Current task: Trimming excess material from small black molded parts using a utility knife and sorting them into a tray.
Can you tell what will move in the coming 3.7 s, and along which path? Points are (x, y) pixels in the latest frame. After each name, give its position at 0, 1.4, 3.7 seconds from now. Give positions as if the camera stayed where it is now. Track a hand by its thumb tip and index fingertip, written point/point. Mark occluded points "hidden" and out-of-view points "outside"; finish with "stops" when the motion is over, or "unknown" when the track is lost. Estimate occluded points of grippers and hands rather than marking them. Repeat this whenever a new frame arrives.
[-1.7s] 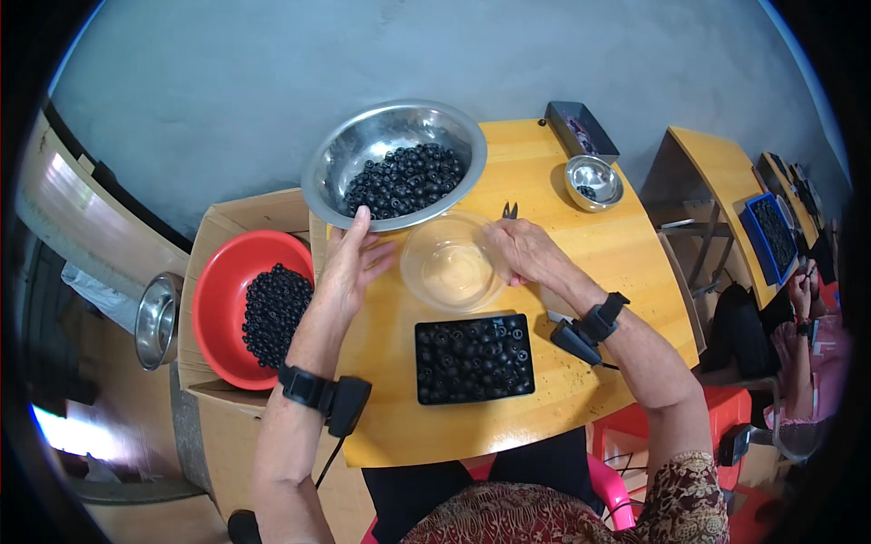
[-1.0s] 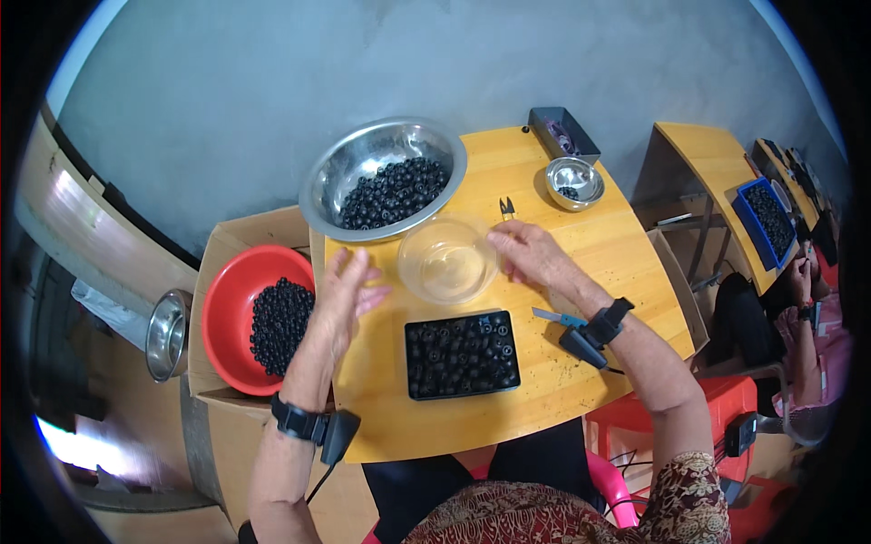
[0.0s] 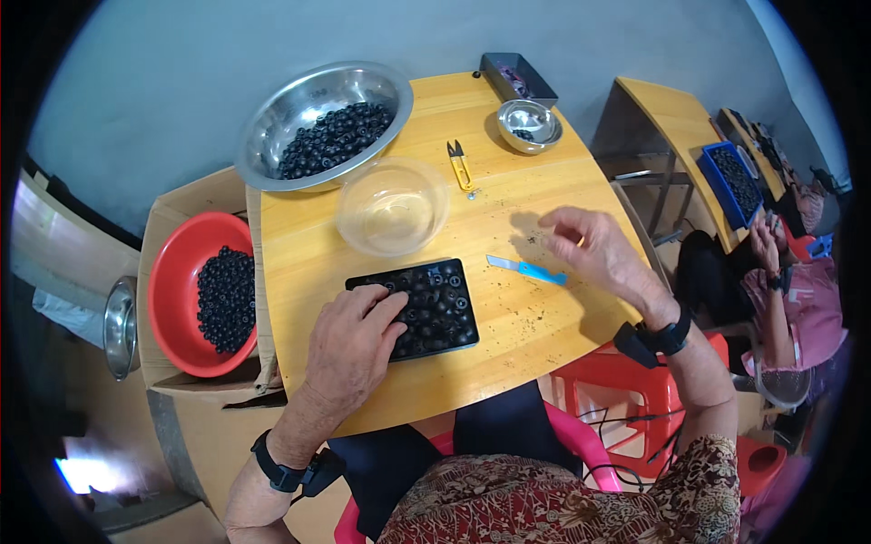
blue-handled utility knife: (527, 269) (521, 256) (531, 404)
left hand: (398, 326)/(399, 299) (403, 301)/(396, 288) (496, 419)/(493, 396)
right hand: (553, 236)/(549, 225) (538, 263)/(529, 264) (520, 421)/(517, 409)

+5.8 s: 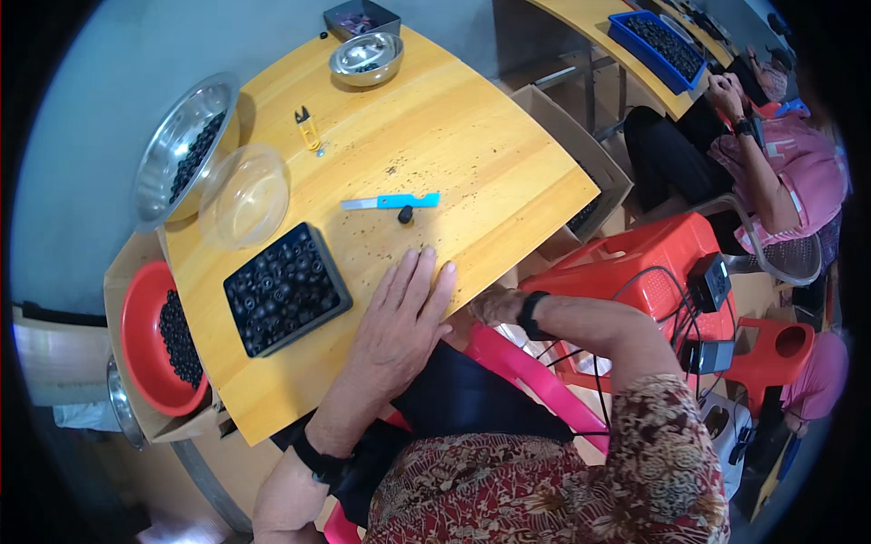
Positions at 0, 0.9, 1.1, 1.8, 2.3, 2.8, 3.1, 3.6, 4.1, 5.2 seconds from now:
left hand: (446, 333)/(453, 269) (444, 326)/(453, 282) (450, 328)/(456, 285) (453, 323)/(459, 278) (448, 320)/(455, 269) (439, 322)/(450, 269) (423, 329)/(447, 269) (421, 343)/(441, 283) (416, 339)/(434, 281) (387, 350)/(389, 308)

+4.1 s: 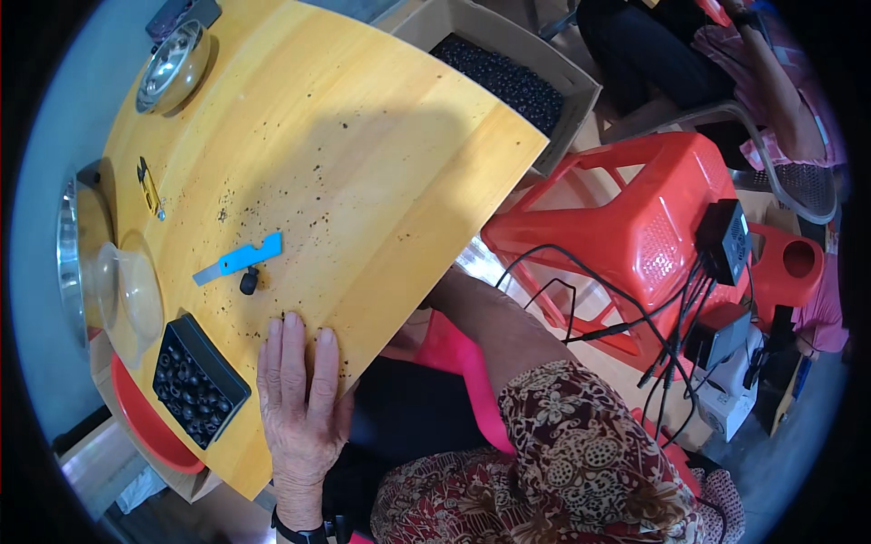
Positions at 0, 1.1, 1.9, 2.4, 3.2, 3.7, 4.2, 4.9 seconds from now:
blue-handled utility knife: (240, 258) (240, 258) (246, 232) (241, 228) (214, 464) (289, 523) (284, 515) (284, 509)
small black molded part: (249, 282) (249, 282) (245, 362) (249, 415) (249, 507) (262, 519) (260, 510) (262, 500)
left hand: (340, 386)/(324, 333) (292, 441)/(255, 432) (281, 262)/(266, 249) (237, 418)/(246, 378) (243, 505)/(240, 488) (257, 518)/(250, 499) (259, 511)/(250, 490) (263, 503)/(256, 478)

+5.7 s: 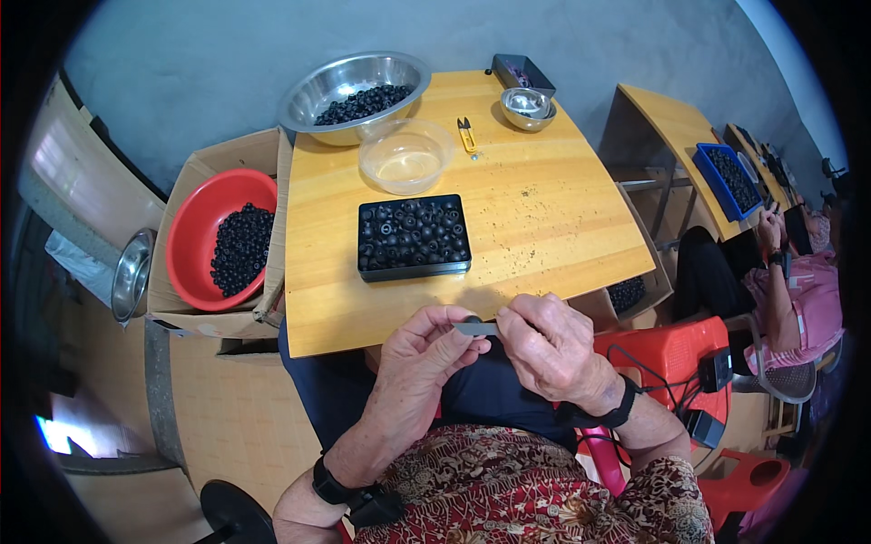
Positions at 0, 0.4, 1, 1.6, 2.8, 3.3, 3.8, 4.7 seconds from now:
clear plastic bowl: (407, 156) (407, 156) (407, 156) (407, 156) (407, 156) (407, 156) (444, 152) (441, 152)
blue-handled utility knife: (498, 329) (504, 323) (545, 257) (508, 344) (512, 249) (513, 256) (511, 259) (499, 248)
small black molded part: (471, 322) (477, 315) (471, 307) (476, 306) hidden (447, 146) stops
left hand: (460, 331)/(468, 314) (470, 328)/(466, 317) (465, 316)/(461, 304) (463, 311)/(463, 302) (260, 237)/(256, 235) (384, 156)/(378, 147) (431, 185)/(431, 180) (459, 238)/(461, 226)
right hand: (510, 339)/(504, 319) (512, 325)/(507, 307) (530, 259)/(539, 250) (494, 328)/(491, 302) (509, 256)/(507, 258) (506, 260)/(505, 265) (505, 264)/(502, 263) (481, 259)/(482, 242)

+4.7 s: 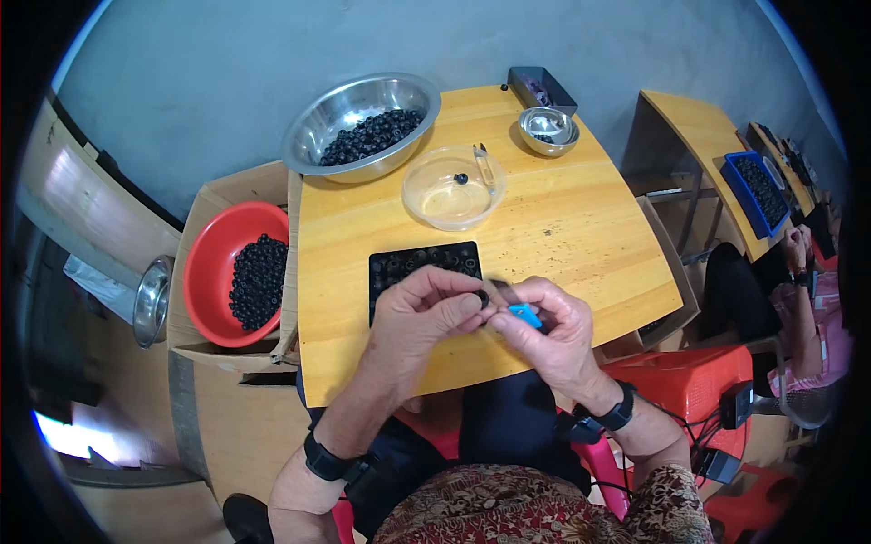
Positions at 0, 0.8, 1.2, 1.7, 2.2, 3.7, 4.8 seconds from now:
blue-handled utility knife: (514, 309) (516, 337) (515, 356) (521, 355) (521, 349) (550, 372) (517, 389)
small black molded part: (482, 298) (476, 334) (479, 338) (484, 342) (481, 340) (505, 369) (488, 363)
left hand: (471, 301)/(474, 285) (466, 343)/(472, 324) (475, 350)/(477, 326) (482, 358)/(481, 331) (480, 355)/(471, 332) (496, 378)/(499, 352) (476, 369)/(480, 350)
right hand: (495, 320)/(496, 302) (486, 345)/(484, 323) (498, 351)/(486, 331) (505, 357)/(494, 337) (495, 351)/(495, 331) (527, 383)/(525, 350) (518, 390)/(517, 368)

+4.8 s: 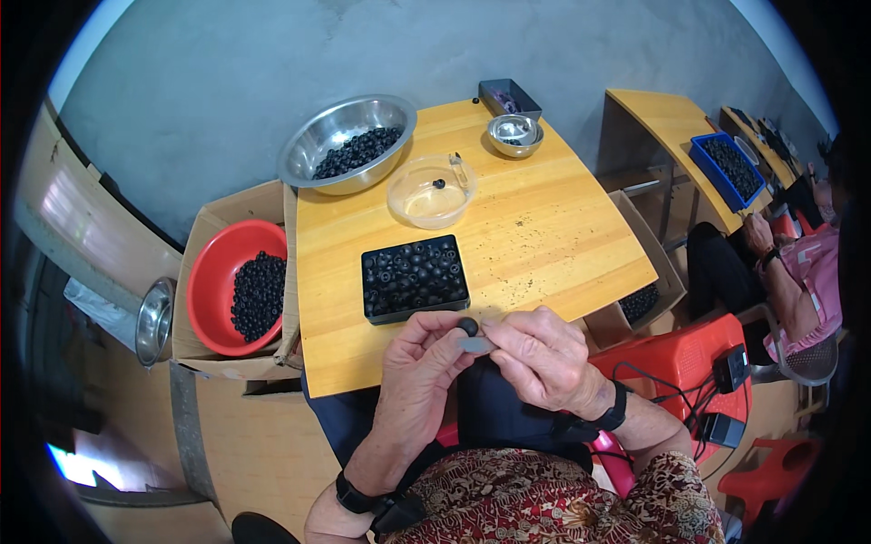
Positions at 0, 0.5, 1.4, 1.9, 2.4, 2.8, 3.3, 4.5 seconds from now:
blue-handled utility knife: (495, 347) (493, 335) (535, 301) (496, 343) (503, 352) (514, 325) (512, 326) (494, 331)
right hand: (497, 350)/(491, 325) (496, 339)/(489, 315) (518, 299)/(518, 266) (486, 343)/(481, 313) (499, 345)/(487, 321) (485, 338)/(489, 313) (488, 342)/(480, 316) (492, 340)/(498, 321)

